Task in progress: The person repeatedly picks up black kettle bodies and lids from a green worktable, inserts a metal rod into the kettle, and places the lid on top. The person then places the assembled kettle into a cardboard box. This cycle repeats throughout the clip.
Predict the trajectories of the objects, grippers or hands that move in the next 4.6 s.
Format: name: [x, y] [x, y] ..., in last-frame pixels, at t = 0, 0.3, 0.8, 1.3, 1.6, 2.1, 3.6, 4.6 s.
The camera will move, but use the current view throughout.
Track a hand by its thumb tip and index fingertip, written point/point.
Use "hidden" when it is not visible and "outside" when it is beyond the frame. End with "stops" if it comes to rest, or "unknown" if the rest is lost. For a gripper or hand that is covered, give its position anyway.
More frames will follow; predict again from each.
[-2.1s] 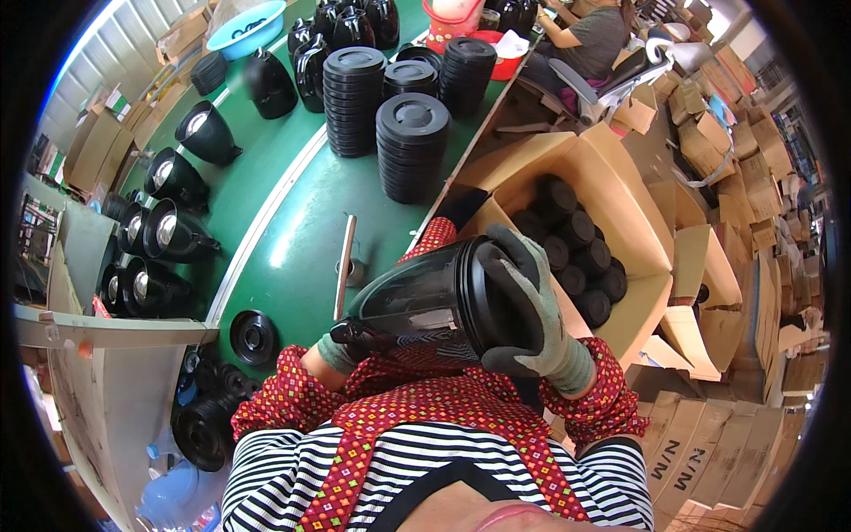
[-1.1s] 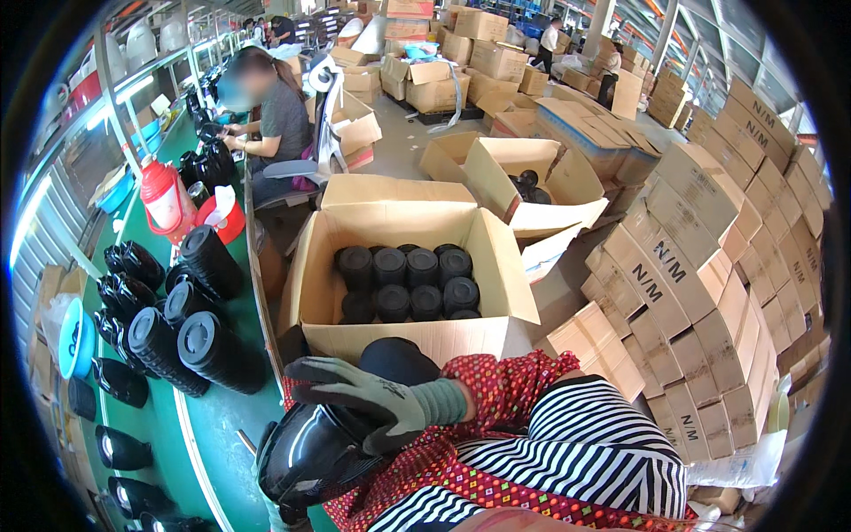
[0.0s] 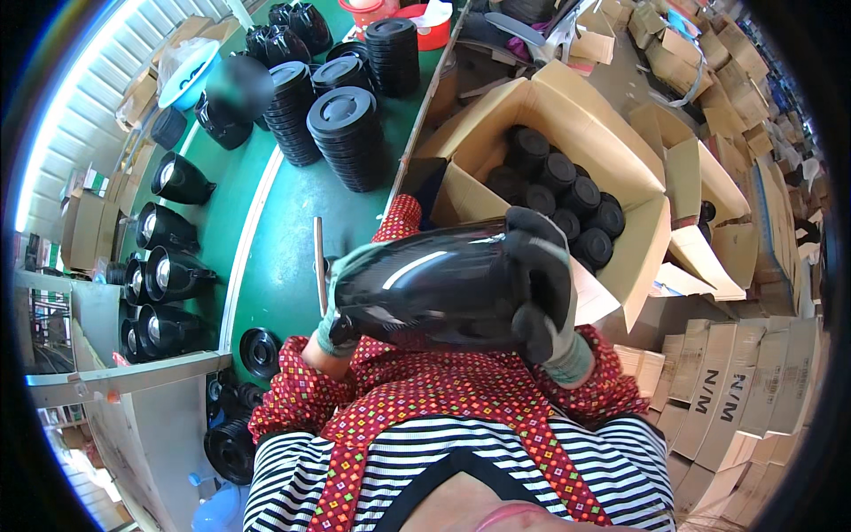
glossy black kettle body: [428, 290] [467, 269] [476, 263] [460, 312] [440, 283] [463, 276] [459, 284] [459, 284]
metal T-handle tool: [320, 265] [320, 265] [320, 265] [324, 265] [342, 241] [441, 188] [449, 225] [468, 210]
round black plastic lid: [529, 283] [561, 252] [532, 209] [461, 254] [441, 248] hidden [457, 267] [457, 267]
left hand: [395, 280]/[410, 249] [418, 286]/[404, 244] [443, 353]/[440, 309] [345, 296]/[304, 258] [342, 272]/[327, 243] [448, 232]/[471, 188] [425, 240]/[433, 216] [445, 257]/[461, 222]
right hand: [504, 323]/[507, 245] [530, 235]/[511, 217] [520, 205]/[498, 193] [436, 243]/[429, 240] [418, 223]/[403, 199] [445, 201]/[432, 201] [483, 250]/[457, 196] [418, 173]/[392, 182]

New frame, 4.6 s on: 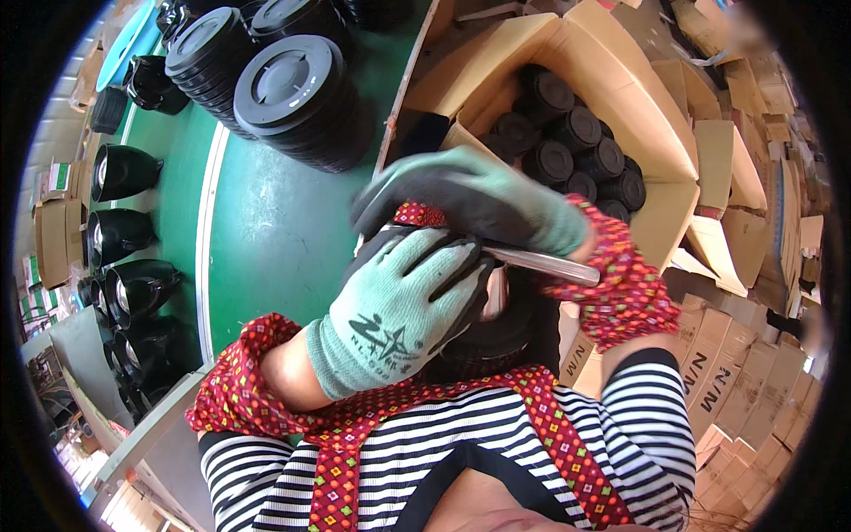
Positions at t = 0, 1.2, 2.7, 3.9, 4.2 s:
glossy black kettle body: [481, 356] hidden [163, 105] stops
glossy black kettle body: [126, 172] [126, 172] [126, 172] [337, 240] [390, 256]
metal T-handle tool: [499, 266] [494, 270] [291, 340] stops
left hand: [456, 315]/[483, 273] [494, 315]/[544, 266] [181, 111]/[175, 121] [224, 347]/[165, 307] [315, 358]/[252, 265]
right hand: [420, 205]/[377, 209] [472, 205]/[453, 171] [335, 269]/[321, 248] [293, 292]/[277, 236] [433, 272]/[399, 242]

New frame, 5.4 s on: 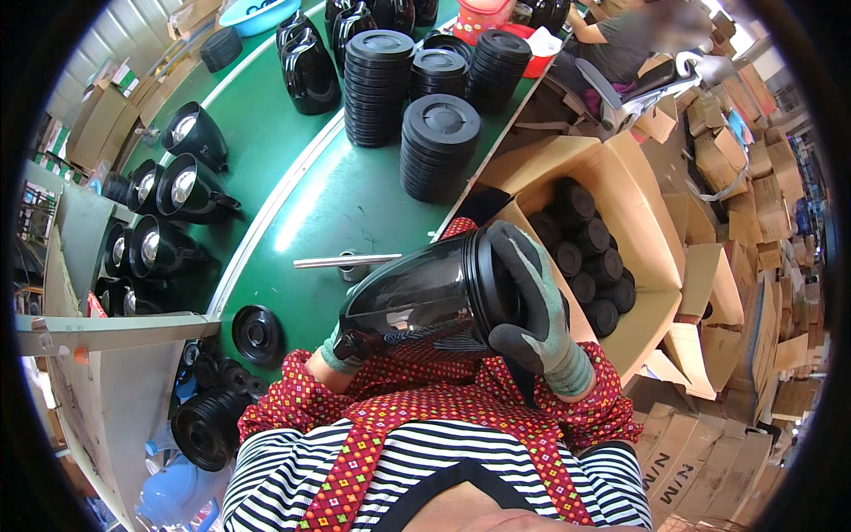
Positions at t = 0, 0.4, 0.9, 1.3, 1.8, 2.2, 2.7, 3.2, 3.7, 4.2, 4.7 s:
glossy black kettle body: [415, 295] [440, 288] [430, 311] [432, 310] [448, 330] [460, 368] [472, 338] [523, 326] [484, 356] [515, 329] [515, 329]
metal T-handle tool: [348, 263] [348, 263] [348, 263] [348, 263] [348, 263] [348, 263] [348, 263] [348, 263] [356, 256] [555, 234] [581, 223]
round black plastic lid: [500, 290] [552, 292] [541, 317] [551, 324] [560, 352] [564, 388] [594, 380] [595, 299] [499, 306] [544, 273] [544, 273]
left hand: [385, 285]/[415, 270] [406, 284]/[365, 215] [405, 286]/[403, 242] [408, 315]/[381, 222] [410, 313]/[401, 242] [421, 359]/[420, 276] [427, 337]/[430, 274] [448, 354]/[458, 305] [323, 274]/[335, 243] [506, 297]/[522, 230] [585, 336]/[585, 306]
right hand: [477, 347]/[494, 235] [550, 306]/[539, 233] [515, 353]/[540, 247] [562, 314]/[508, 265] [557, 352]/[550, 276] [569, 353]/[513, 310] [557, 396]/[584, 312] [574, 283]/[556, 266] [494, 277]/[484, 268] [514, 237]/[504, 220] [510, 270]/[494, 263]

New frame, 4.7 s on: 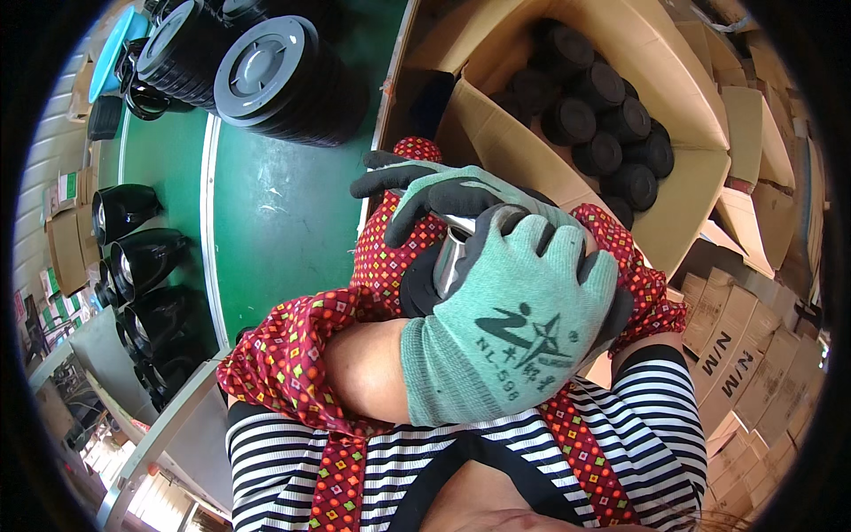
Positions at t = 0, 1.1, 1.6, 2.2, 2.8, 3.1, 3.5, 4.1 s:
glossy black kettle body: [455, 347] [455, 347] [455, 347] [426, 291] [109, 222] [113, 141] [104, 144] [104, 144]
glossy black kettle body: [125, 210] [125, 210] [125, 210] [125, 210] [125, 210] [125, 210] [113, 203] [74, 208]
metal T-handle tool: [459, 242] [434, 255] [444, 246] [292, 266] stops
round black plastic lid: [425, 283] [425, 283] [425, 283] [510, 165] hidden hidden hidden hidden
left hand: [584, 322]/[584, 267] [390, 262]/[413, 209] [425, 206]/[428, 185] [331, 304]/[278, 263] [150, 196]/[161, 194] [135, 120]/[144, 124] [135, 153]/[112, 175] [103, 210]/[77, 208]
right hand: [442, 235]/[419, 225] [488, 270]/[442, 190] [485, 254]/[459, 179] [502, 218]/[495, 147] [361, 260]/[344, 230] [362, 267]/[344, 242] [365, 266]/[345, 244] [328, 240]/[298, 198]

